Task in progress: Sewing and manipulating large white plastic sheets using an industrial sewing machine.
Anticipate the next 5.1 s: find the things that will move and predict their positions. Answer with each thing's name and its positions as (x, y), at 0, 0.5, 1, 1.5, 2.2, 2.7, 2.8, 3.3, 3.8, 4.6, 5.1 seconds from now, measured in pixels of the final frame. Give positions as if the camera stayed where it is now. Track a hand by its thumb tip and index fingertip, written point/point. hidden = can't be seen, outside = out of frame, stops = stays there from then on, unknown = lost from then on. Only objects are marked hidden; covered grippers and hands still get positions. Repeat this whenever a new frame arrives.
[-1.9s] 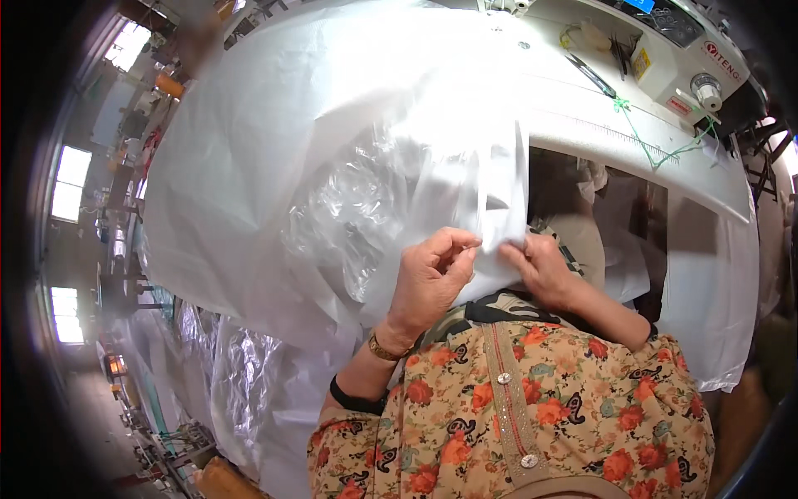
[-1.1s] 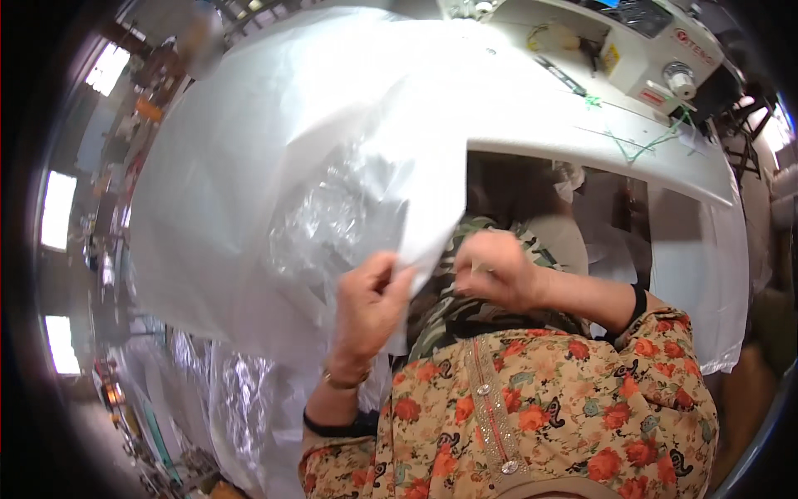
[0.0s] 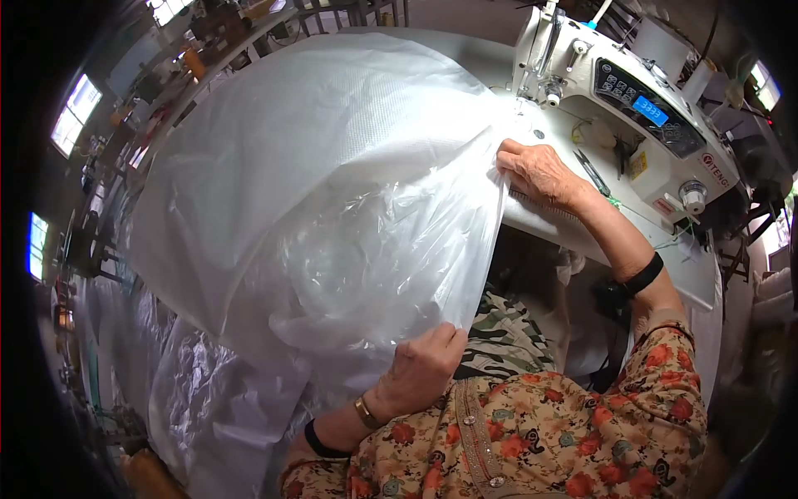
large white plastic sheet with clear liner: (318, 206) (325, 202) (332, 199) (347, 189) (355, 163) (351, 146) (351, 142) (344, 187) (321, 231) (322, 239) (329, 239)
left hand: (455, 349)/(457, 341) (461, 362)/(480, 331) (446, 364)/(455, 320) (452, 346)/(472, 327) (460, 269)/(465, 269) (493, 171)/(488, 179) (501, 161)/(497, 165) (442, 240)/(444, 227) (408, 235)/(435, 236) (407, 238)/(433, 241) (398, 244)/(423, 242)
right hand: (509, 174)/(509, 168) (504, 189)/(498, 177) (477, 143)/(478, 141) (508, 152)/(512, 143) (497, 161)/(506, 147) (504, 160)/(509, 145) (509, 154)/(511, 141) (529, 140)/(527, 124) (531, 164)/(530, 148) stops

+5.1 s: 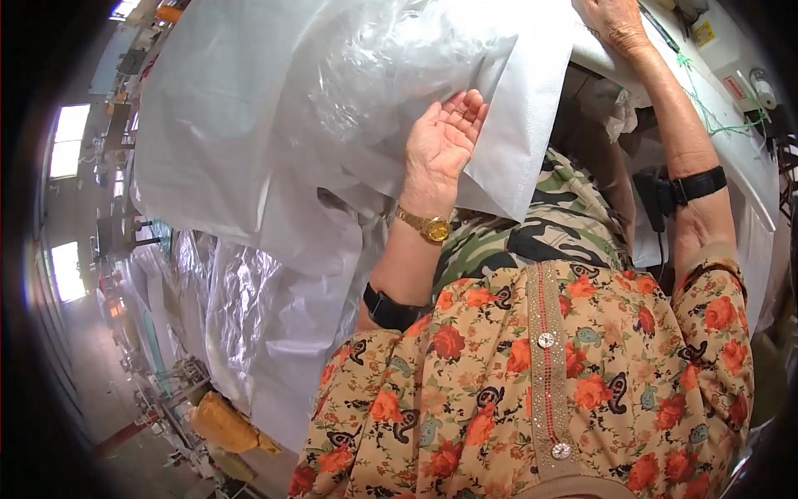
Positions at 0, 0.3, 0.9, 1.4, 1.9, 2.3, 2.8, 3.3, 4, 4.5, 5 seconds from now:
large white plastic sheet with clear liner: (343, 106) (340, 109) (345, 87) (366, 45) (373, 27) (372, 15) (382, 56) (397, 66) (389, 88) (378, 88) (379, 88)
left hand: (431, 101)/(461, 96) (434, 103)/(461, 100) (482, 123)/(485, 122) (567, 242)/(570, 224) (370, 66)/(364, 68) (367, 21)/(348, 21) (346, 137)/(340, 125) (522, 200)/(515, 195) (526, 219)/(537, 211) (537, 233)/(541, 220) (449, 183)/(436, 164)
right hand: outside outside outside (569, 195)/(596, 201) (558, 110)/(542, 81) outside/(537, 0) (496, 246)/(499, 267) (514, 252)/(521, 242) (544, 193)/(529, 202) (552, 212)/(523, 215) (550, 193)/(523, 221)

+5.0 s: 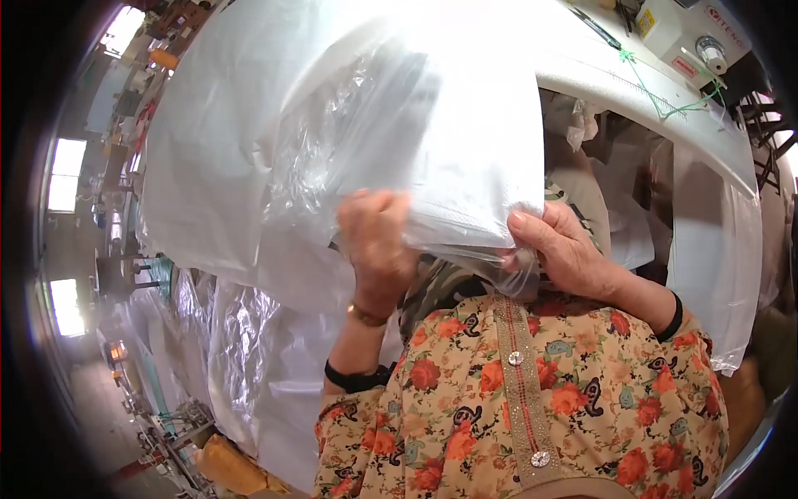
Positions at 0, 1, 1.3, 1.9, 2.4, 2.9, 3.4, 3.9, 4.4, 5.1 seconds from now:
large white plastic sheet with clear liner: (343, 131) (325, 125) (322, 123) (334, 130) (336, 93) (342, 73) (316, 54) (310, 37) (300, 36) (315, 22)
left hand: (416, 215)/(403, 197) (495, 214)/(507, 211) (496, 220)/(476, 192) (539, 286)/(540, 285) (488, 249)/(500, 234) (484, 233)/(492, 232) (462, 182)/(467, 182) (489, 78)/(489, 79) (494, 8)/(488, 13) (498, 5)/(487, 9)
right hand: (511, 214)/(489, 244) (492, 248)/(504, 262) (508, 259)/(526, 264) (511, 193)/(510, 221) (496, 196)/(500, 227) (508, 21)/(518, 21) (493, 40)/(499, 12) (498, 46)/(500, 14) (508, 22)/(503, 15) (504, 11)/(511, 10)

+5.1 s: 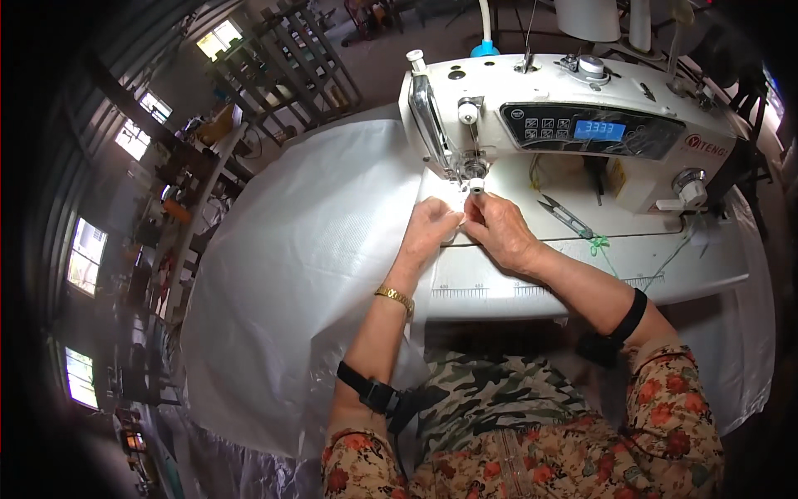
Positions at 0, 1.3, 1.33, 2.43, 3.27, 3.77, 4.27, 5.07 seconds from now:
large white plastic sheet with clear liner: (305, 274) (303, 275) (302, 275) (313, 270) (309, 276) (338, 276) (321, 309) (338, 327)
left hand: (460, 216)/(451, 225) (453, 217)/(448, 214) (453, 217)/(450, 215) (446, 217)/(449, 210) (450, 213)/(453, 199) (274, 285)/(258, 271) (289, 347)/(284, 337) (339, 332)/(329, 311)
right hand: (466, 225)/(472, 218) (471, 216)/(471, 207) (473, 216)/(472, 207) (484, 222)/(482, 218) (485, 220)/(480, 210) (488, 226)/(486, 213) (457, 363)/(459, 337) (478, 389)/(486, 396)

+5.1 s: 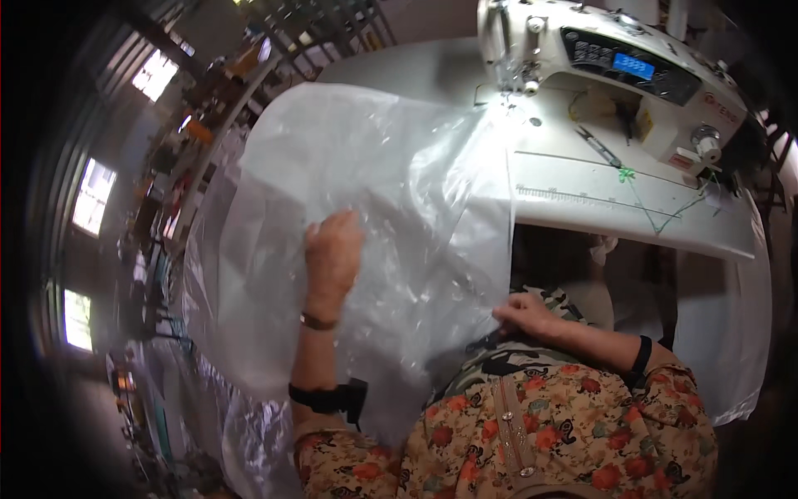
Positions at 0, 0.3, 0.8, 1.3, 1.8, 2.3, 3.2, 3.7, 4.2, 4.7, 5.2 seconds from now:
large white plastic sheet with clear liner: (362, 231) (343, 250) (331, 256) (347, 260) (350, 258) (356, 257) (357, 287) (359, 288) (344, 288) stops
left hand: (360, 238)/(353, 217) (396, 335)/(365, 306) (266, 402)/(254, 379) (226, 361)/(220, 343) (459, 313)/(469, 286) (483, 333)/(462, 293) (470, 373)/(473, 365) (472, 371)/(468, 367) (455, 388)/(461, 361) (448, 403)/(460, 370) (450, 389)/(451, 360)
right hand: (493, 314)/(499, 324) (489, 295)/(491, 290) (417, 247)/(407, 247) (460, 336)/(442, 327) (463, 357)/(460, 347) (460, 417)/(459, 399) (481, 399)/(474, 398) (473, 401)/(479, 395) (509, 174)/(492, 171) (482, 237)/(484, 226) (486, 242)/(484, 229)

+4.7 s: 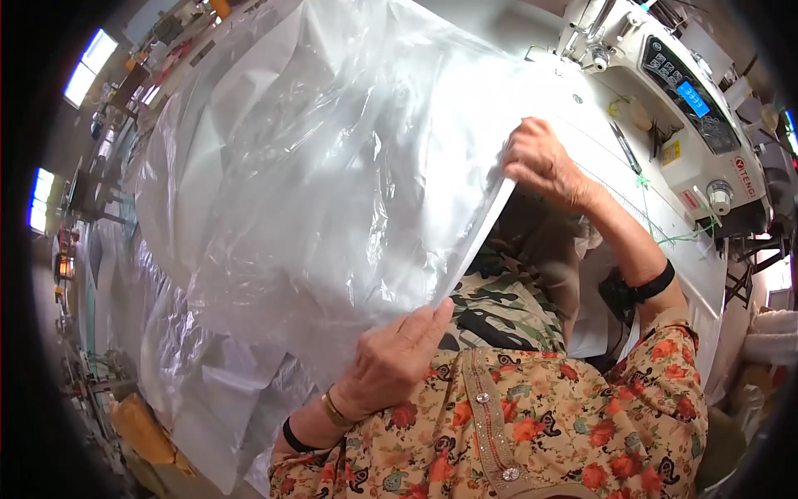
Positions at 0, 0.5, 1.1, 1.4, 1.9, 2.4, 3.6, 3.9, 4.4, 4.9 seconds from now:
large white plastic sheet with clear liner: (337, 168) (332, 171) (366, 156) (382, 144) (372, 109) (374, 81) (373, 116) (387, 123) (385, 130) (379, 141)
left hand: (417, 338)/(445, 301) (420, 323)/(433, 290) (459, 320)/(467, 313) (469, 319)/(460, 322) (502, 222)/(494, 222) (543, 123)/(533, 120) unknown
right hand: (505, 173)/(506, 166) (503, 182)/(506, 169) (531, 112)/(537, 87) (533, 122)/(545, 115) (526, 124)/(540, 107) (544, 114)/(547, 107) (419, 253)/(405, 228) (482, 248)/(472, 257) (523, 284)/(532, 272) (451, 267)/(445, 274)

